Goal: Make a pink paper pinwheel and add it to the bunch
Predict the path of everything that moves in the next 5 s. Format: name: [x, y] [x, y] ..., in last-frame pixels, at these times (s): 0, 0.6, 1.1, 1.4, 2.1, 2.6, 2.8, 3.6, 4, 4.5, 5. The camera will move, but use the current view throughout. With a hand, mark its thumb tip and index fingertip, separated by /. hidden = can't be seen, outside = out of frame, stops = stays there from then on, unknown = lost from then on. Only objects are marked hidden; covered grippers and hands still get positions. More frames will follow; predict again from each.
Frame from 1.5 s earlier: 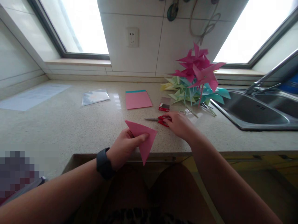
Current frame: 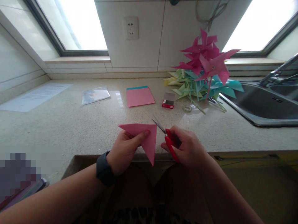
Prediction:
folded pink paper triangle: [144, 136] [145, 137] [145, 137] [145, 137] [144, 135] [142, 133] [143, 132] [143, 119] [145, 115] [146, 112] [146, 112]
red-handled scissors: [167, 137] [167, 139] [167, 139] [167, 139] [171, 129] [175, 113] [178, 111] stops
left hand: [149, 131]/[149, 131] [150, 132]/[150, 131] [150, 132]/[149, 131] [150, 132]/[149, 131] [149, 130]/[149, 131] [146, 129]/[142, 126] [148, 128]/[145, 124] [146, 115]/[145, 110] [143, 115]/[150, 105] [143, 105]/[147, 98] [135, 105]/[131, 104]
right hand: [160, 145]/[173, 143] [160, 145]/[171, 144] [160, 145]/[171, 145] [160, 145]/[172, 145] [164, 130]/[169, 136] [177, 117]/[175, 114] [178, 116]/[178, 114] [180, 114]/[178, 108] [179, 115]/[177, 110] [178, 115]/[177, 110] [179, 113]/[179, 111]

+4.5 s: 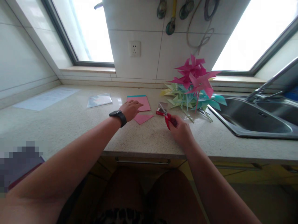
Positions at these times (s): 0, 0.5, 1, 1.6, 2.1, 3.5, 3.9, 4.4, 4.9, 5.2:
red-handled scissors: [167, 116] [169, 116] [166, 118] [168, 121] [167, 122] [168, 124] stops
square pink paper sheet: [140, 103] [138, 104] [138, 109] [137, 129] [136, 132] [133, 132] stops
left hand: [140, 111]/[144, 105] [132, 111]/[129, 110] [134, 112]/[130, 114] [143, 144]/[141, 146] [137, 157]/[137, 144] [134, 155]/[139, 145] [132, 155]/[139, 145] stops
right hand: [168, 121]/[168, 118] [169, 120]/[170, 118] [168, 123]/[170, 120] [170, 124]/[170, 122] [171, 125]/[169, 122] [144, 157]/[139, 154] [143, 154]/[140, 152] [146, 162]/[140, 156] [146, 168]/[140, 156] [146, 168]/[140, 155]

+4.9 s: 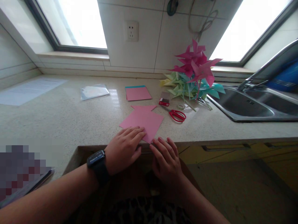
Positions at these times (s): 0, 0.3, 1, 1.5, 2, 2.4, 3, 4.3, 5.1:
left hand: [140, 147]/[147, 135] [140, 147]/[147, 134] [139, 147]/[147, 134] [139, 148]/[147, 135] [139, 146]/[146, 131] [138, 147]/[146, 129] [138, 145]/[145, 126] [140, 146]/[150, 138] [139, 147]/[149, 137]
right hand: [156, 157]/[150, 147] [156, 158]/[150, 146] [153, 156]/[149, 144] [151, 154]/[149, 142] [151, 150]/[148, 136] [146, 148]/[146, 130] [141, 146]/[144, 122] [156, 159]/[150, 145] [157, 158]/[151, 144]

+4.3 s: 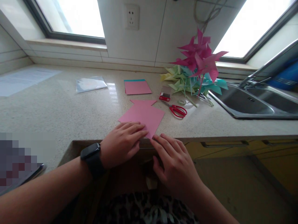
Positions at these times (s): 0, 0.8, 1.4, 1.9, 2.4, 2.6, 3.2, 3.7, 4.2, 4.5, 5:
right hand: [156, 155]/[150, 140] [156, 154]/[151, 139] [157, 151]/[150, 138] [156, 150]/[150, 137] [156, 149]/[150, 137] [155, 149]/[149, 136] [154, 147]/[149, 135] [155, 149]/[150, 137] [154, 148]/[149, 136] stops

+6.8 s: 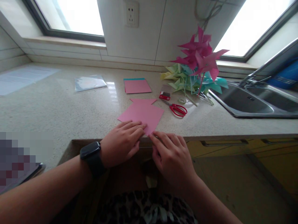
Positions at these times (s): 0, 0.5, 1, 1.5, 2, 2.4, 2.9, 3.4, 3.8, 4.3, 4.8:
right hand: [155, 146]/[149, 135] [156, 148]/[150, 137] [155, 147]/[149, 135] [154, 145]/[149, 135] [153, 144]/[149, 132] [152, 143]/[148, 130] [152, 141]/[147, 125] [154, 145]/[149, 133] [151, 142]/[148, 129] [150, 141]/[147, 126] [150, 143]/[147, 126]

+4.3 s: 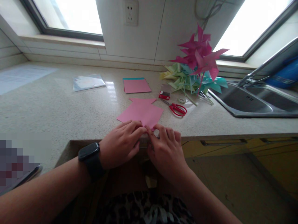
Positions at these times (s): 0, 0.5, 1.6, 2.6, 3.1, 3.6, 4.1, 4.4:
left hand: [139, 142]/[147, 134] [139, 141]/[146, 135] [139, 142]/[145, 132] [141, 139]/[144, 136] [142, 139]/[144, 136] [142, 139]/[146, 135] [141, 139]/[145, 136] [142, 139]/[142, 138]
right hand: [150, 142]/[147, 126] [150, 143]/[147, 126] [150, 145]/[146, 128] [148, 148]/[145, 131] [152, 146]/[148, 132] stops

